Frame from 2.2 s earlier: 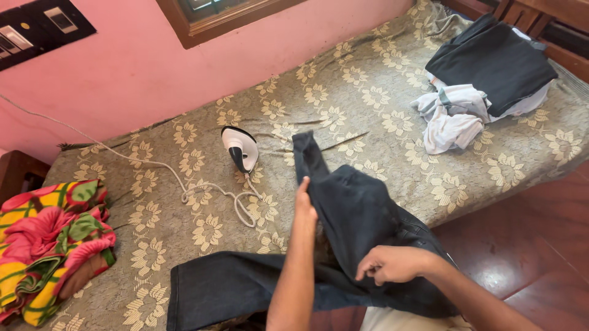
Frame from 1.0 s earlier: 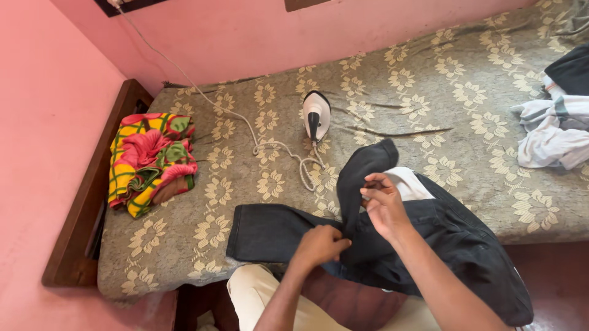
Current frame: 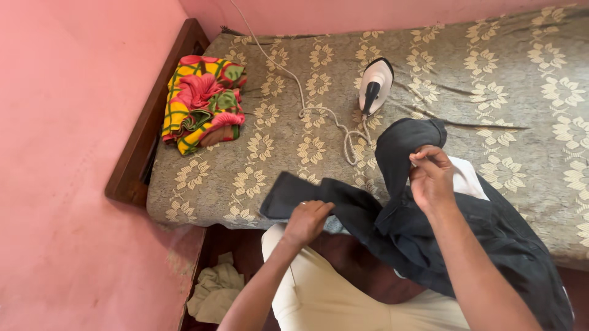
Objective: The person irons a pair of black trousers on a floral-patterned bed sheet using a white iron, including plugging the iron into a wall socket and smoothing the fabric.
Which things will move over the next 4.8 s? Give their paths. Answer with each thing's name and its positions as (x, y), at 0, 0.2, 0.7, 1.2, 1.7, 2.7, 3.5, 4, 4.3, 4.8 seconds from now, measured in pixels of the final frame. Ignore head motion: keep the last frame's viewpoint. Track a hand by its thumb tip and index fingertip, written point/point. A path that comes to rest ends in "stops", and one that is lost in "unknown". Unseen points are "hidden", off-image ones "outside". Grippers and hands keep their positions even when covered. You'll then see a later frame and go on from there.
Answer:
black trousers: (423, 234) (437, 244) (454, 238) (461, 232) (455, 234) (424, 219) (432, 197) (441, 155) outside (478, 137)
left hand: (324, 216)/(331, 207) (322, 283)/(326, 282) (376, 166)/(366, 144) (336, 155)/(334, 161) (360, 154)/(347, 151) (278, 143)/(272, 121) (275, 187)/(278, 176) (314, 177)/(311, 174) (279, 95)/(271, 101) (326, 180)/(332, 171)
right hand: (412, 159)/(423, 157) (417, 159)/(429, 158) (384, 185)/(377, 188) (407, 175)/(406, 177) (368, 190)/(359, 193) (436, 181)/(461, 179) (496, 144)/(525, 133) (521, 56)/(517, 43) unknown

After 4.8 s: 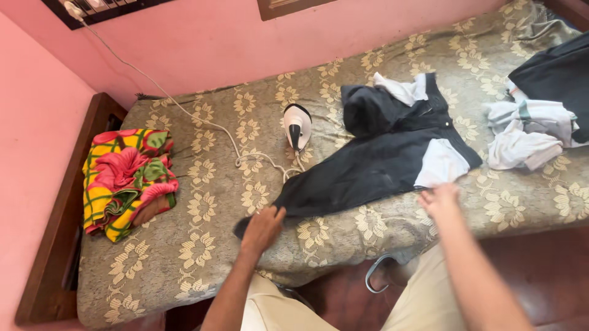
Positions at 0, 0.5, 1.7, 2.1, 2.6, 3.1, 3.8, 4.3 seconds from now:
white corded iron: (297, 127) (297, 127) (297, 127) (288, 118) (266, 77) (315, 155) (292, 217) (300, 223)
left hand: (274, 217)/(278, 206) (251, 217)/(253, 204) (252, 218)/(247, 215) (252, 220)/(247, 214) (260, 210)/(248, 202) (246, 190)/(251, 183) (240, 221)/(251, 208) (264, 234)/(237, 211)
right hand: (443, 171)/(439, 167) (392, 187)/(383, 176) (297, 166)/(303, 151) (288, 139)/(295, 135) (287, 111)/(280, 107) (344, 144)/(336, 153) (312, 195)/(308, 207) (312, 200)/(314, 213)

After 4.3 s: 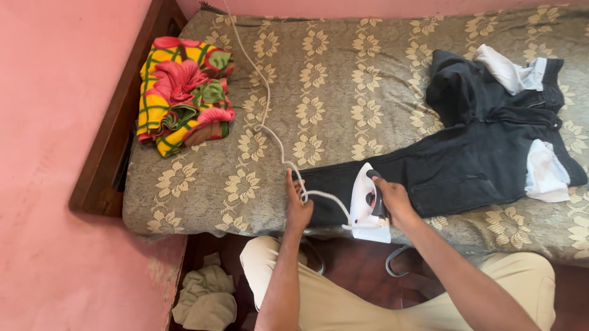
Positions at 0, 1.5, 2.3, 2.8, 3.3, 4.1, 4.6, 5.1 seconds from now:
white corded iron: (369, 206) (325, 217) (322, 225) (328, 225) (354, 215) (373, 194) (395, 197) (443, 177)
left hand: (310, 200)/(289, 168) (291, 179)/(289, 176) (295, 179)/(299, 175) (299, 182)/(306, 176) (318, 196)/(318, 179) (324, 193)/(315, 181) (370, 198)/(368, 184) (416, 173)/(419, 158)
right hand: (374, 181)/(371, 194) (321, 194)/(325, 209) (313, 206)/(321, 219) (323, 208)/(332, 219) (352, 194)/(358, 208) (376, 175)/(373, 187) (382, 185)/(376, 191) (453, 200)/(465, 185)

